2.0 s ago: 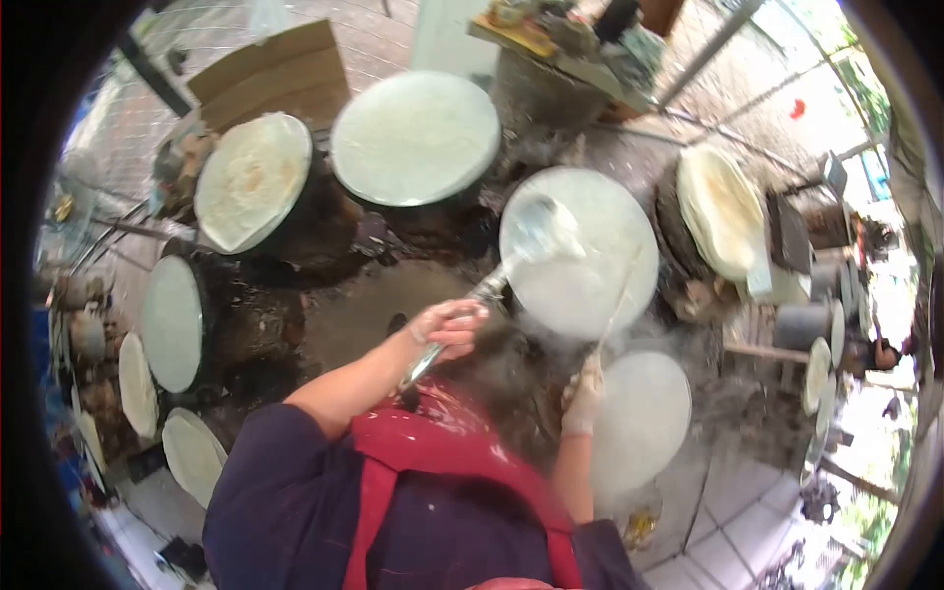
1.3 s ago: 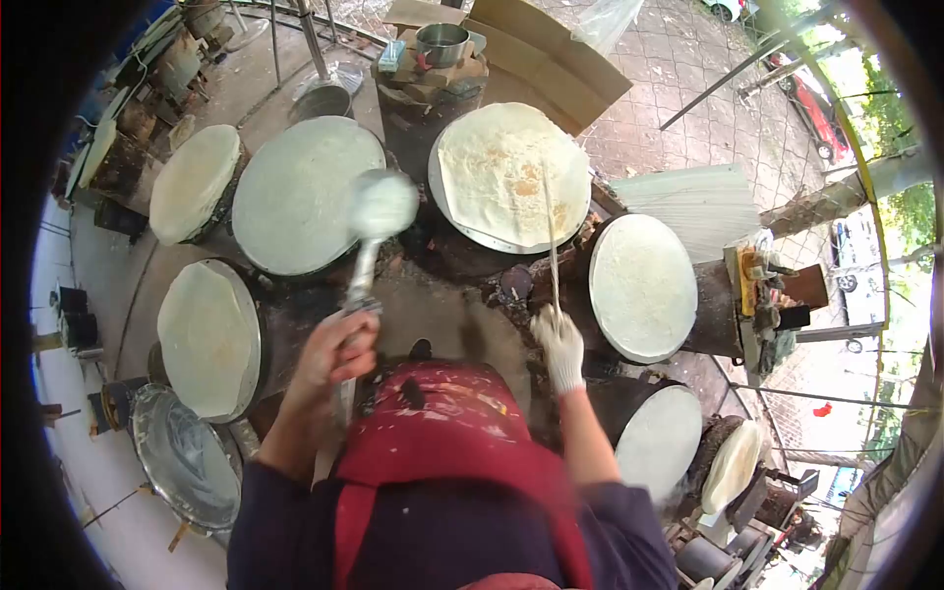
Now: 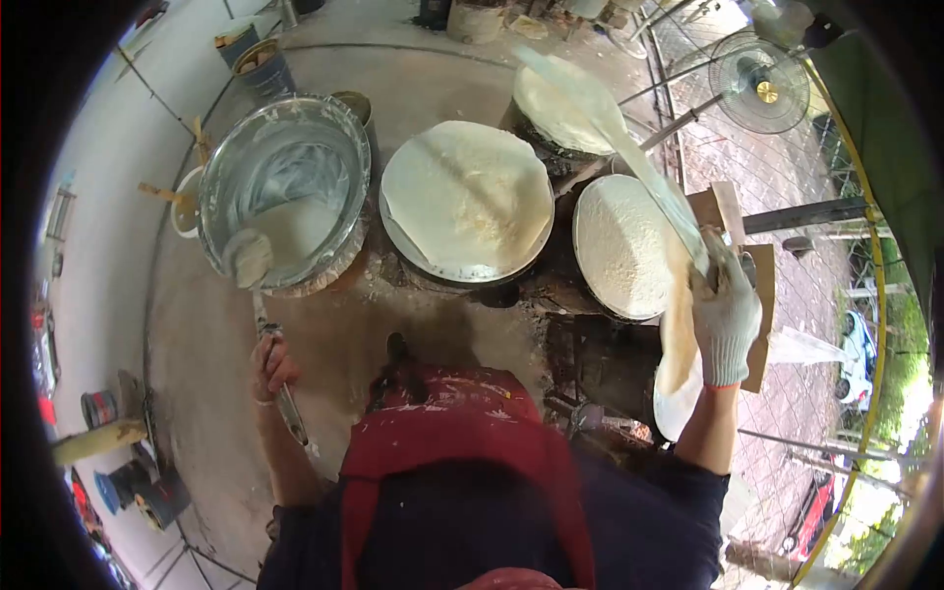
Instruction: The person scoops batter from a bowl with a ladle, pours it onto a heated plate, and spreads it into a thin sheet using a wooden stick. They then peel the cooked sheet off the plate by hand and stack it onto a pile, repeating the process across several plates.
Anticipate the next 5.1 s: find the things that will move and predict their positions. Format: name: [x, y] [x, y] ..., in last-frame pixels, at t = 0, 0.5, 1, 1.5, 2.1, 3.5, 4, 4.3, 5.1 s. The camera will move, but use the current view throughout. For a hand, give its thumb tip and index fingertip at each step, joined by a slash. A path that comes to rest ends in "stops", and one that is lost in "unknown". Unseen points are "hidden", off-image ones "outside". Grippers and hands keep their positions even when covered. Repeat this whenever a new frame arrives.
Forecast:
metal ladle: [263, 317] [230, 305] [242, 260] [247, 253] [236, 246] [262, 228] [273, 258] [266, 273] [103, 141]
long wooden stick: [642, 165] [575, 48] [524, 131] [424, 106] [485, 26] [347, 191] [274, 256] [261, 286] [174, 134]
thin cooked sheet with brown spots: [664, 243] [461, 161] [465, 185] [465, 197] [517, 113] [569, 103] stops
thin round pale sheet: [466, 198] [464, 200] [462, 201] [460, 203] [513, 108] hidden hidden hidden hidden
left hand: [260, 337]/[275, 337] [225, 328]/[236, 322] [235, 294]/[250, 283] [244, 288]/[255, 275] [228, 268]/[240, 260] [252, 247]/[249, 253] [273, 265]/[268, 275] [260, 277]/[262, 287] [98, 152]/[106, 159]
right hand: [700, 272]/[714, 235] [552, 120]/[557, 108] [538, 183]/[554, 172] [479, 120]/[483, 109] [558, 53]/[559, 44] [348, 213]/[356, 224] [272, 277]/[269, 286] [263, 321]/[262, 331] [189, 307]/[207, 263]

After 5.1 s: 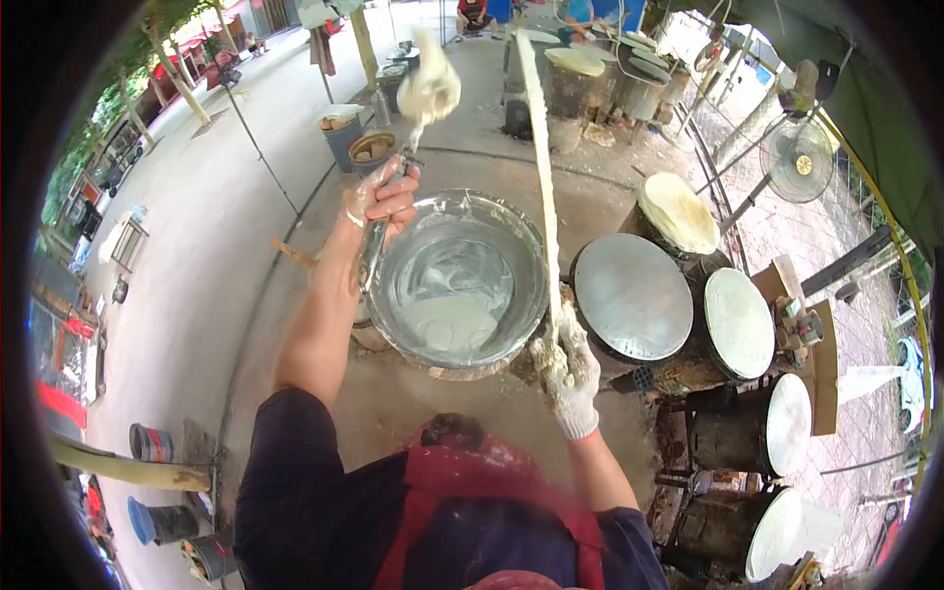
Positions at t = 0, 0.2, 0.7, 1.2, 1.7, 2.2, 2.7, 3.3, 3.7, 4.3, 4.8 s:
metal ladle: [410, 147] [425, 207] [600, 224] [671, 283] [615, 225] [579, 234] [569, 264] [575, 284] [559, 295] [588, 312] [540, 274]
long wooden stick: [546, 192] [547, 248] [680, 328] [688, 298] [693, 298] [671, 277] [647, 278] [645, 269] [647, 270] [639, 300] [592, 279]
left hand: [393, 156]/[414, 171] [424, 197]/[432, 209] [593, 220]/[601, 231] [677, 294]/[668, 300] [616, 248]/[612, 243] [579, 264]/[577, 266] [578, 293]/[575, 304] [588, 311]/[590, 313] [572, 316]/[565, 322] [584, 327]/[579, 326] [543, 305]/[540, 310]
right hand: [545, 346]/[561, 312] [551, 358]/[562, 335] [671, 387]/[675, 378] [682, 352]/[689, 343] [687, 335]/[690, 332] [667, 310]/[665, 311] [667, 314]/[662, 310] [680, 292]/[672, 289] [681, 291]/[669, 283] [683, 315]/[672, 309] [590, 321]/[582, 327]

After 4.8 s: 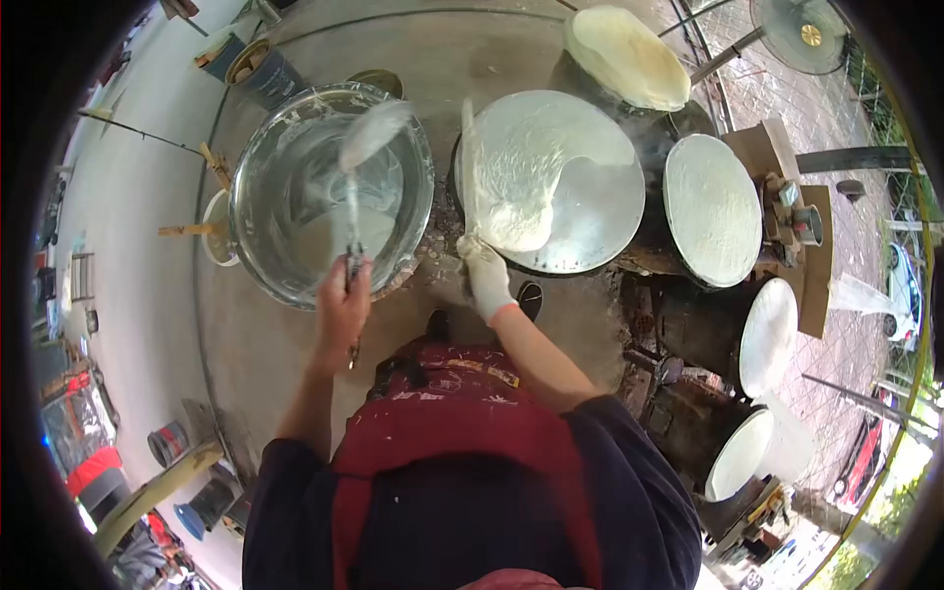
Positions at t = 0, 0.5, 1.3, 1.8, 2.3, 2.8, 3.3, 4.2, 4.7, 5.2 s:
metal ladle: [354, 221] [301, 290] [423, 310] [443, 311] [451, 312] [525, 234] [572, 161] [691, 188] [817, 368] [798, 345]
long wooden stick: [469, 177] [478, 211] [566, 275] [610, 237] [624, 171] [639, 216] [631, 233] [568, 268] [772, 407] [780, 383]
left hand: [364, 268]/[364, 273] [320, 320]/[325, 331] [444, 343]/[447, 354] [463, 345]/[465, 349] [469, 339]/[471, 343] [539, 266]/[530, 282] [573, 178]/[564, 185] [673, 186]/[681, 219] [814, 364]/[810, 377] [791, 356]/[787, 352]
right hand: [471, 242]/[463, 247] [506, 278]/[510, 285] [596, 309]/[599, 310] [632, 277]/[635, 263] [651, 238]/[647, 220] [658, 261]/[645, 264] [625, 302]/[621, 294] [599, 318]/[590, 307] [742, 440]/[741, 433] [758, 401]/[752, 402]

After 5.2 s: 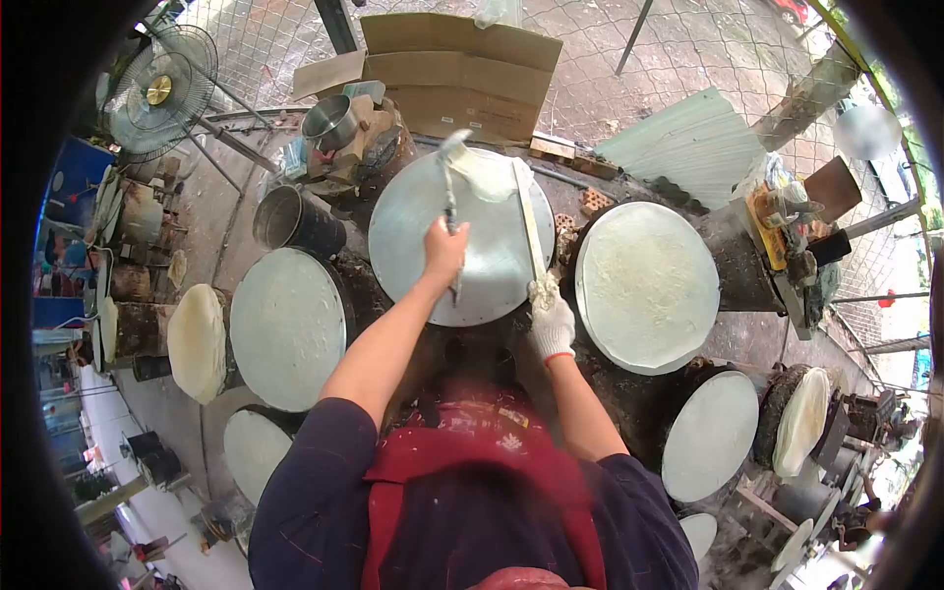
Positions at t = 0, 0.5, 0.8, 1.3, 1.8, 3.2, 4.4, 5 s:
metal ladle: [451, 206] [342, 244] [309, 266] [322, 306] [328, 330] [421, 351] [369, 374] [391, 357]
long wooden stick: [529, 224] [466, 212] [476, 201] [446, 220] [456, 219] [497, 283] [456, 303] [511, 226]
left hand: [466, 225]/[457, 233] [351, 270]/[351, 279] [326, 296]/[328, 306] [345, 330]/[349, 341] [353, 345]/[356, 357] [418, 394]/[409, 394] [388, 413]/[392, 415] [411, 398]/[413, 399]
right hand: [533, 294]/[540, 293] [479, 266]/[475, 272] [499, 264]/[499, 258] [500, 257]/[494, 256] [523, 236]/[515, 232] [550, 297]/[541, 295] [500, 342]/[506, 341] [546, 285]/[559, 265]

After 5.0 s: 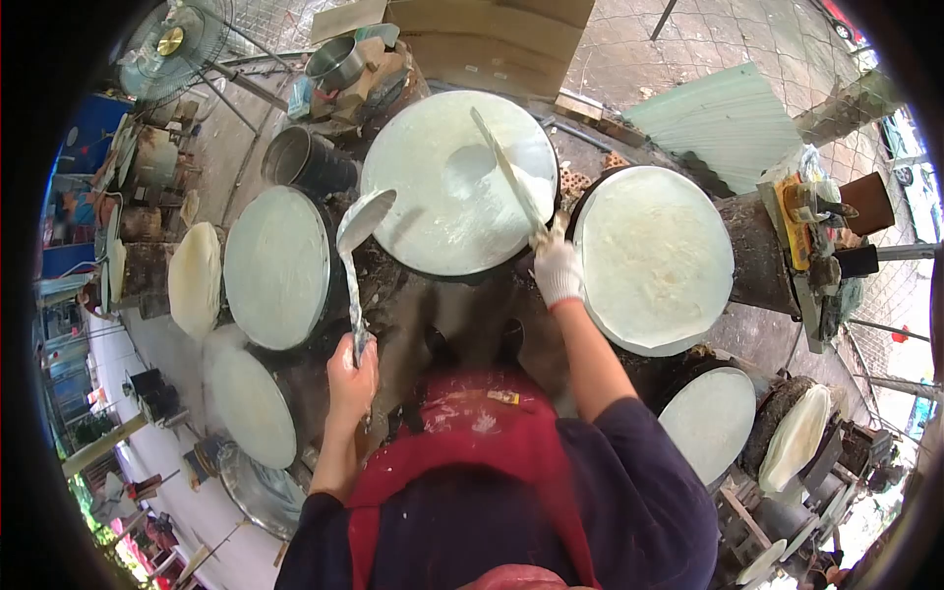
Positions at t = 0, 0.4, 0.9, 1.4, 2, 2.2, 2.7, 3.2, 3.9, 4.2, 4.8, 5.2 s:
metal ladle: [354, 299] [353, 295] [353, 265] [366, 253] [406, 216] [391, 251] [324, 246] [447, 269] [540, 211] [616, 275] [662, 477] [617, 505]
long wooden stick: [509, 174] [446, 113] [543, 196] [491, 207] [490, 239] [465, 246] [411, 246] [747, 326] [845, 374] [770, 543] [832, 472] [805, 430]
thin round pale sheet: [655, 258] [655, 258] [655, 258] [655, 258] [655, 258] [655, 258] [655, 258] [653, 259] [704, 295] [719, 473] [798, 484] [796, 442]
left hand: [371, 345]/[373, 346] [371, 343]/[374, 345] [369, 314]/[373, 318] [382, 288]/[386, 299] [417, 231]/[416, 239] [404, 257]/[404, 264] [312, 266]/[324, 280] [402, 288]/[428, 303] [490, 214]/[521, 236] [573, 266]/[595, 291] [630, 493]/[645, 501] [583, 528]/[607, 532]
right hand: [540, 240]/[557, 221] [489, 171]/[494, 156] [550, 255]/[542, 261] [532, 260]/[523, 256] [496, 312]/[498, 301] [477, 303]/[476, 297] [448, 310]/[450, 301] [686, 365]/[693, 355] [777, 392]/[789, 386] [745, 543]/[754, 538] [807, 517]/[813, 511] [783, 472]/[791, 466]

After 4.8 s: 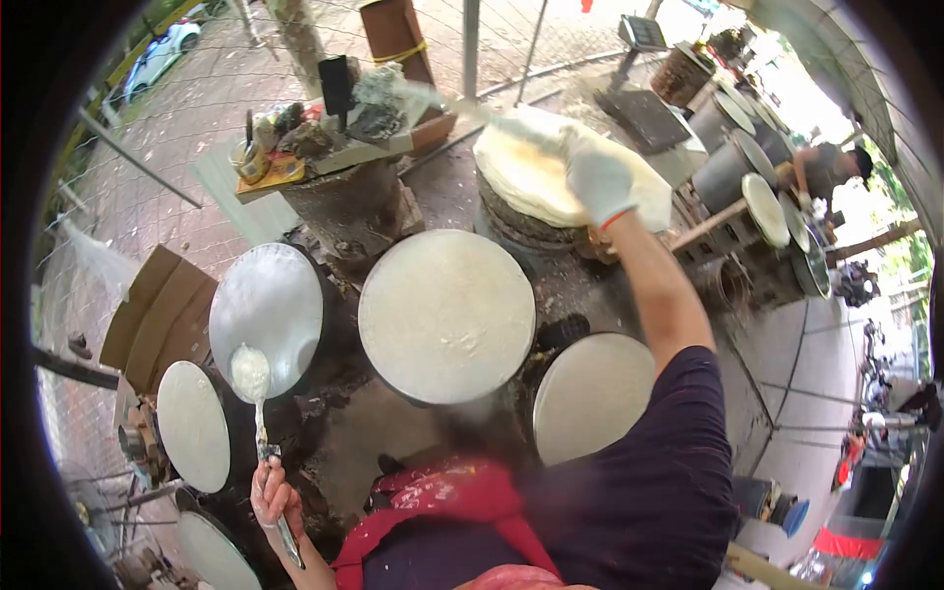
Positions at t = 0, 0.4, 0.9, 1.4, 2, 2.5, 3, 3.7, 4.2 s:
metal ladle: [261, 435] [262, 483] outside outside outside outside hidden outside [259, 490]
long wooden stick: [494, 121] [493, 158] [475, 210] outside outside outside outside outside [391, 390]
thin round pale sheet: [568, 170] [547, 164] stops
left hand: [254, 468]/[269, 460] [263, 518]/[276, 506] outside outside outside outside unknown
right hand: [580, 157]/[576, 145] [551, 193]/[548, 179] [500, 270]/[511, 244] outside outside outside outside outside [440, 452]/[438, 431]

